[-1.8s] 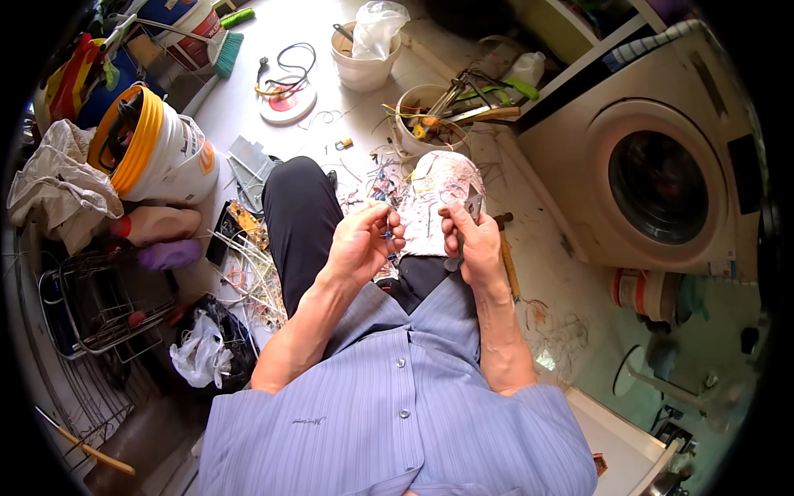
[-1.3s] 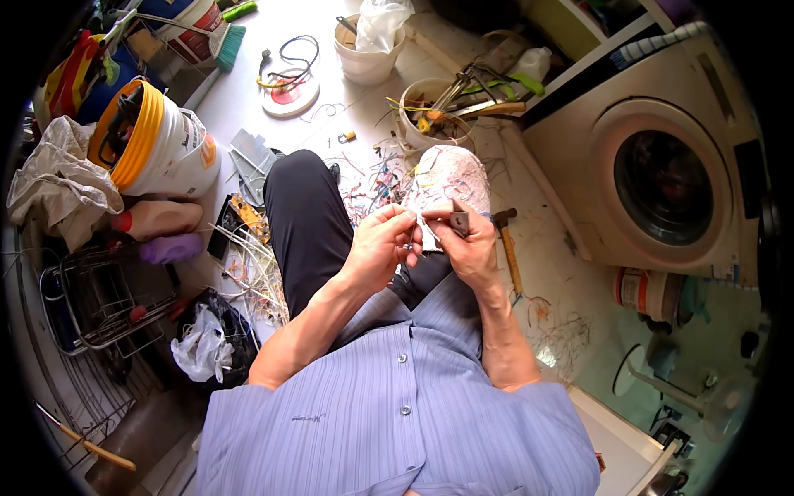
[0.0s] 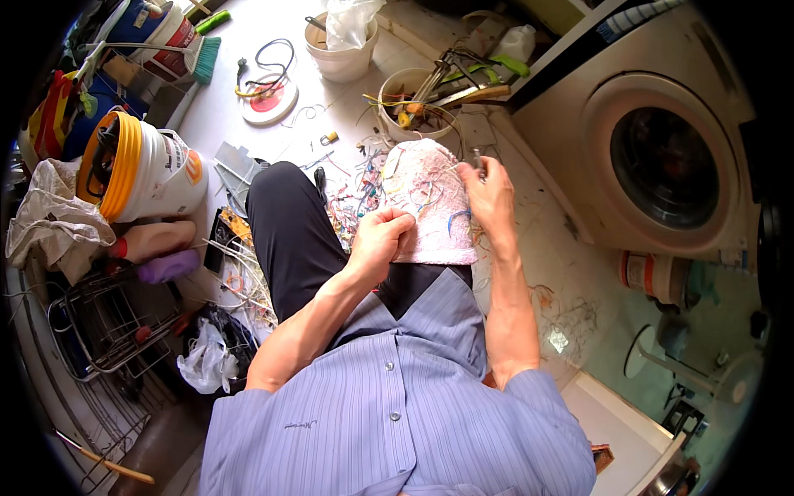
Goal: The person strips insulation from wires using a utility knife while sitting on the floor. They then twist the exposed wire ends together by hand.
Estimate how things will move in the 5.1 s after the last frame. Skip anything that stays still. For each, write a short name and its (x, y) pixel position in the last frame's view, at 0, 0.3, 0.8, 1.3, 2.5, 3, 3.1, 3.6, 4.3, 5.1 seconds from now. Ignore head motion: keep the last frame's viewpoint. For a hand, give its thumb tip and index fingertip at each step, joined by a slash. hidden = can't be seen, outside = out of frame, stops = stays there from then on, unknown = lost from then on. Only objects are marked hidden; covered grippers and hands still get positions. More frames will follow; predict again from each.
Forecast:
gray utility knife: (479, 167) (449, 207) (435, 218) (437, 212) (466, 212) (373, 222) (353, 236) (567, 176) (631, 286) (472, 144)
short blue wire: (426, 212) (423, 206) (424, 206) (425, 203) (412, 217) (308, 176) (288, 168) (562, 126) (620, 250) hidden
left hand: (415, 218)/(413, 226) (417, 217)/(417, 225) (417, 217)/(418, 221) (415, 218)/(417, 221) (385, 219)/(383, 226) (294, 175)/(299, 184) (281, 165)/(288, 171) (304, 180)/(305, 168) (257, 166)/(255, 156) (272, 104)/(274, 104)
right hand: (468, 167)/(479, 163) (447, 218)/(453, 195) (440, 227)/(441, 210) (441, 218)/(444, 206) (440, 222)/(439, 224) (352, 240)/(344, 226) (337, 251)/(332, 245) (563, 139)/(550, 139) (623, 285)/(621, 287) (473, 150)/(477, 150)

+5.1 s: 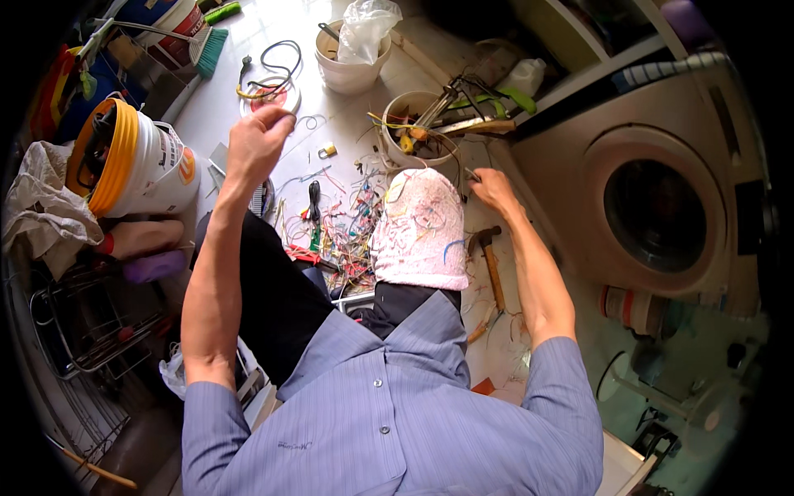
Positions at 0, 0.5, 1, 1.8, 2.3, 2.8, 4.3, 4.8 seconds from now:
gray utility knife: (473, 176) (447, 137) (434, 140) (448, 126) (446, 132) (443, 138) (449, 135) (441, 140)
left hand: (287, 120)/(287, 119) (296, 139)/(293, 140) (318, 141)/(315, 140) (330, 139)/(326, 138) (330, 141)/(326, 140) (337, 143)/(332, 142) (325, 107)/(323, 112) (335, 121)/(331, 125)
right hand: (473, 183)/(477, 182) (454, 138)/(453, 134) (445, 142)/(443, 139) (454, 127)/(460, 126) (451, 135)/(451, 133) (449, 142)/(445, 138) (455, 136)/(452, 134) (447, 142)/(446, 140)

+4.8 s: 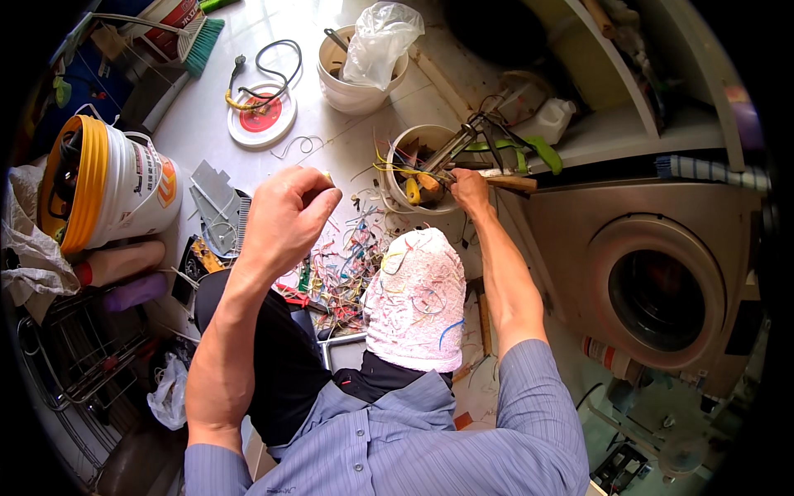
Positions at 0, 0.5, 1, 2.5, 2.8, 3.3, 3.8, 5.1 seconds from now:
gray utility knife: (448, 179) (465, 174) (499, 154) (536, 256) (551, 260) (465, 312) (498, 268) (502, 294)
long yellow wire: (413, 171) (422, 168) (447, 145) (456, 283) (415, 285) (482, 273) (469, 304) (516, 287)
left hand: (333, 193)/(327, 193) (340, 196)/(333, 193) (344, 201)/(337, 198) (361, 329)/(360, 324) (389, 326)/(388, 330) (424, 351)/(417, 352) (370, 386)/(372, 395) (399, 369)/(396, 367)
right hand: (455, 182)/(454, 178) (472, 174)/(471, 173) (497, 152)/(502, 154) (547, 255)/(547, 257) (536, 263)/(531, 264) (473, 287)/(460, 289) (509, 240)/(499, 242) (518, 266)/(509, 272)

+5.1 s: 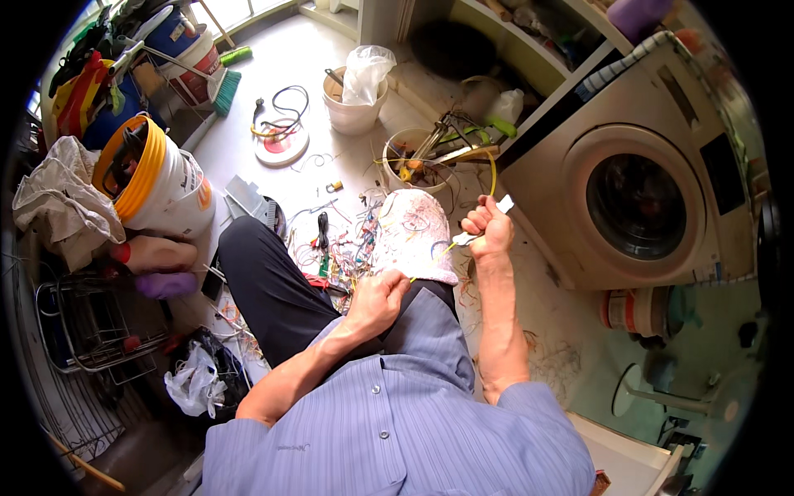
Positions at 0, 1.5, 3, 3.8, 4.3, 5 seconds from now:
gray utility knife: (484, 221) (433, 211) (429, 211) (438, 212) (415, 248) (457, 219)
long yellow wire: (488, 201) (435, 193) (433, 203) (284, 283) (355, 206) (451, 181)
left hand: (404, 281)/(403, 285) (415, 212)/(405, 218) (398, 238)/(394, 243) (262, 296)/(263, 309) (350, 209)/(361, 203) (379, 253)/(381, 228)
right hand: (490, 195)/(482, 199) (434, 215)/(438, 207) (430, 214)/(431, 209) (439, 212)/(439, 206) (398, 245)/(388, 254) (454, 184)/(444, 194)

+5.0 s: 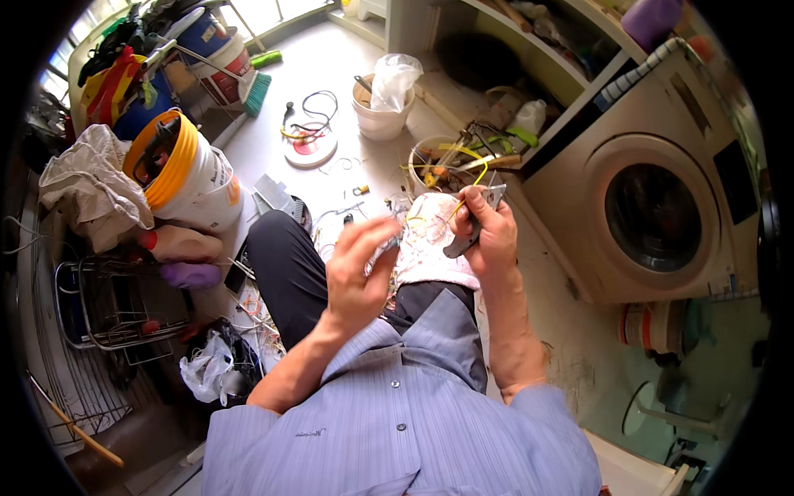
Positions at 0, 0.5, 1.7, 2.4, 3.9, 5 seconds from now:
gray utility knife: (476, 221) (512, 208) (456, 217) (454, 219) (457, 219) (451, 240)
long yellow wire: (471, 185) (495, 197) (456, 209) (450, 215) (394, 275) (470, 193)
left hand: (401, 250)/(404, 226) (425, 254)/(429, 258) (435, 235)/(432, 244) (434, 238)/(434, 244) (355, 319)/(354, 325) (407, 262)/(411, 276)
right hand: (474, 188)/(465, 197) (509, 179)/(506, 186) (457, 221)/(459, 215) (454, 222)/(454, 216) (457, 221)/(458, 215) (461, 212)/(442, 208)

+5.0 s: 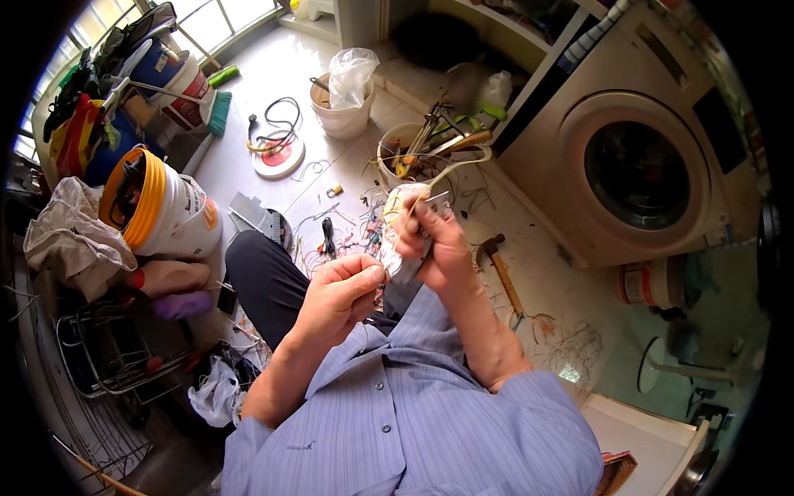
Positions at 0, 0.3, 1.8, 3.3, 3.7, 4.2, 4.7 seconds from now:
gray utility knife: (422, 236) (458, 220) (427, 217) (430, 214) (434, 215) (478, 201) (385, 268)
long yellow wire: (433, 184) (482, 176) (437, 191) (382, 265) (315, 309) (251, 266) (356, 274)
left hand: (377, 266)/(384, 279) (387, 258)/(393, 274) (406, 220)/(406, 232) (353, 302)/(352, 310) (283, 335)/(282, 341) (219, 287)/(219, 293) (330, 250)/(329, 232)
right hand: (428, 205)/(407, 204) (467, 190)/(448, 187) (429, 220)/(434, 212) (430, 218)/(430, 211) (432, 216)/(432, 211) (461, 195)/(456, 192) (361, 282)/(359, 282)

